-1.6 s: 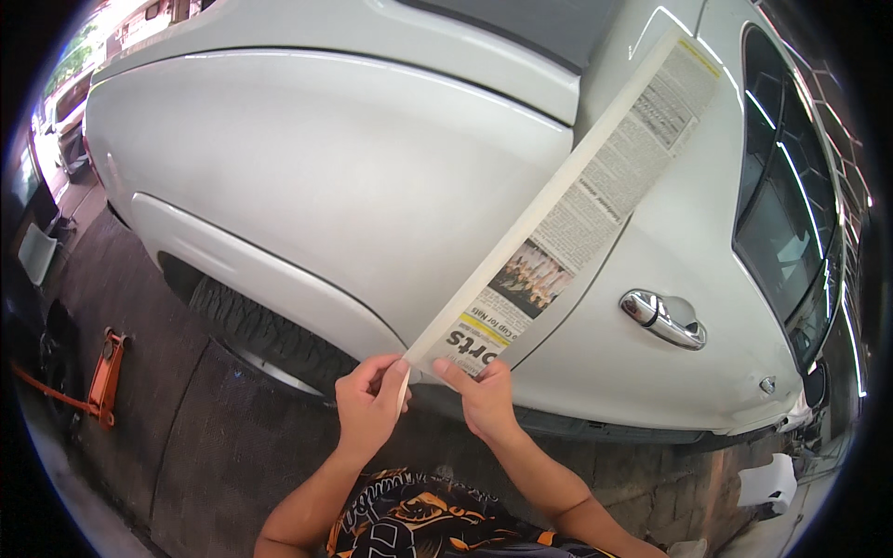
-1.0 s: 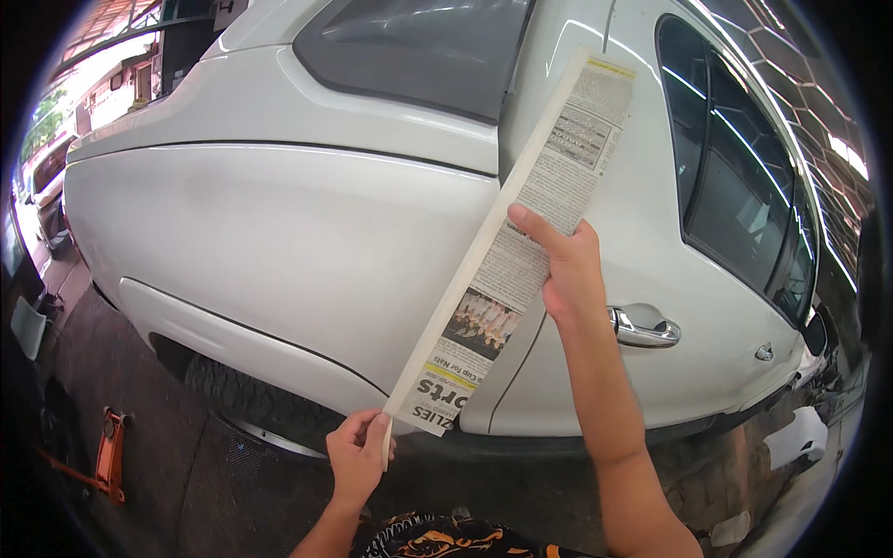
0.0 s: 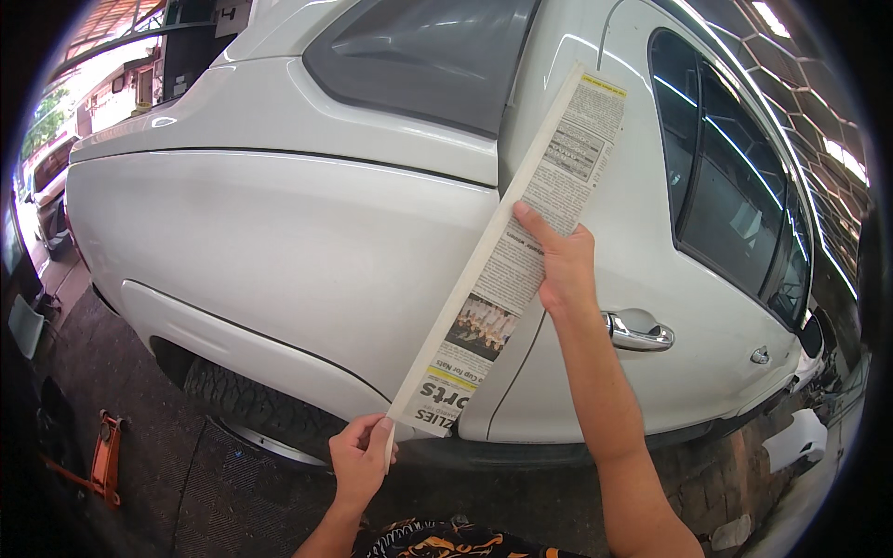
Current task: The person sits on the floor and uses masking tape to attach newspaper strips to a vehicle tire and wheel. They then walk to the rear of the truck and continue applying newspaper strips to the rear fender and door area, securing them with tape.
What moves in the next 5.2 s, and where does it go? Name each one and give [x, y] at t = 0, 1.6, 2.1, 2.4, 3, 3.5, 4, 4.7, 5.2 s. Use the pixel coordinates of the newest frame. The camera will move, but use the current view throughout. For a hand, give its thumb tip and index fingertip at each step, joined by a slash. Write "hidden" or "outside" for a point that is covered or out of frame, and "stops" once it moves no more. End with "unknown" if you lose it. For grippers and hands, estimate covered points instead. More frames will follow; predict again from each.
masking tape roll: hidden hidden [399, 444] [391, 448] [389, 464] [386, 463] [400, 442] [375, 499] [404, 451]
long newspaper strip with dense text and 'orts' headline: [522, 251] [522, 254] [524, 268] [525, 256] [534, 245] [533, 245] [533, 248] [543, 244] [535, 258]
right hand: [522, 207]/[524, 199] [523, 198]/[522, 190] [422, 406]/[430, 374] [420, 403]/[428, 381] [430, 390]/[436, 381] [433, 390]/[438, 380] [430, 403]/[436, 387] [442, 384]/[449, 374] [433, 405]/[439, 389]

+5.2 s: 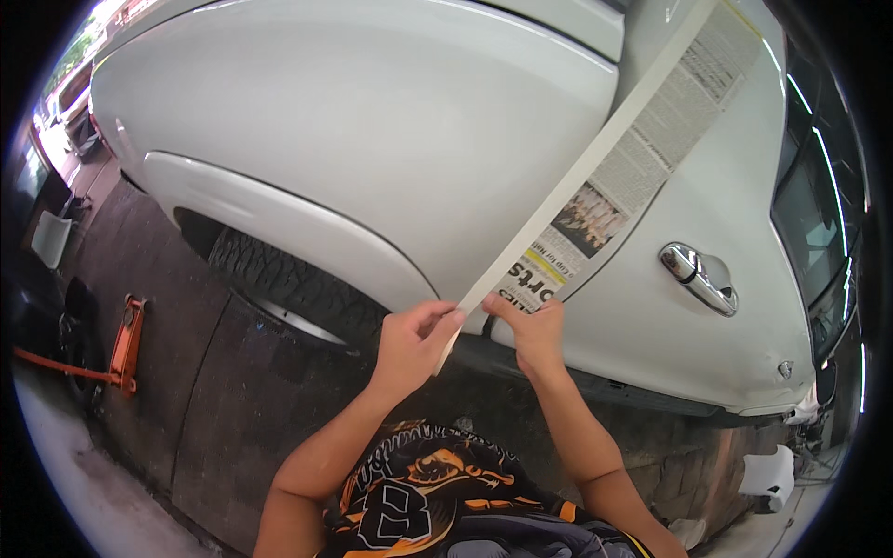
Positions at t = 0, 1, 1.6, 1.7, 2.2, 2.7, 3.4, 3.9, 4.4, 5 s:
right hand: [488, 301]/[496, 284] [483, 310]/[488, 294] [483, 307]/[490, 295] [483, 308]/[490, 295] [481, 313]/[485, 296] [478, 313]/[479, 297] [590, 191]/[600, 129] [663, 73]/[662, 29] [483, 315]/[479, 305] [500, 300]/[499, 297]

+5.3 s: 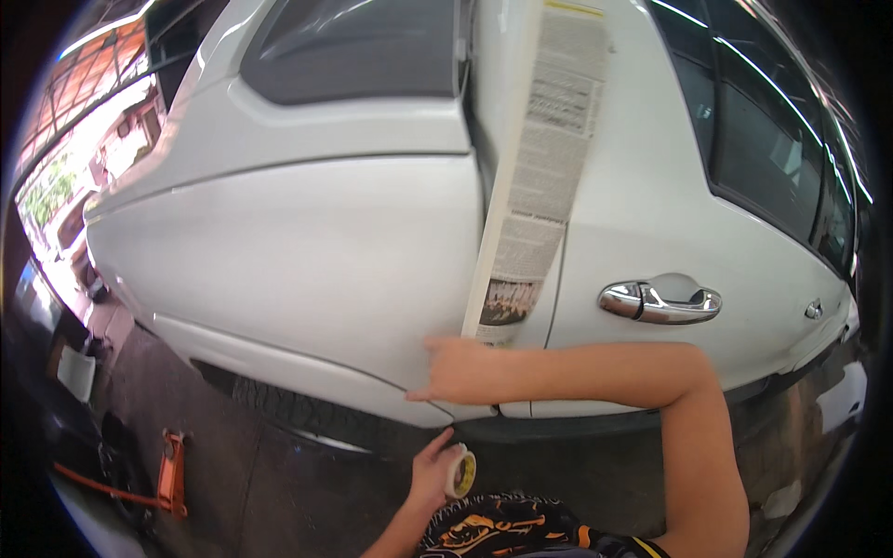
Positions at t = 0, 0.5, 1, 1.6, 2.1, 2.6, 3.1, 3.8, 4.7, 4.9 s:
masking tape roll: [460, 473] [443, 503] [427, 529] outside outside outside [432, 545] [388, 440] [512, 414] [520, 409]
newspaper strip with 'Spo' headline and blue mark: hidden hidden outside outside outside outside outside [410, 466] [636, 405] [650, 406]
left hand: [460, 447]/[455, 432] [454, 460]/[458, 449] [442, 528]/[458, 518] outside outside outside [413, 556]/[437, 527] [394, 449]/[398, 429] [540, 428]/[516, 400] [547, 419]/[526, 393]
right hand: [448, 390]/[440, 395] [432, 477]/[421, 466] outside outside outside outside outside/[439, 553] [493, 421]/[492, 415] [584, 384]/[590, 370] [613, 364]/[620, 353]

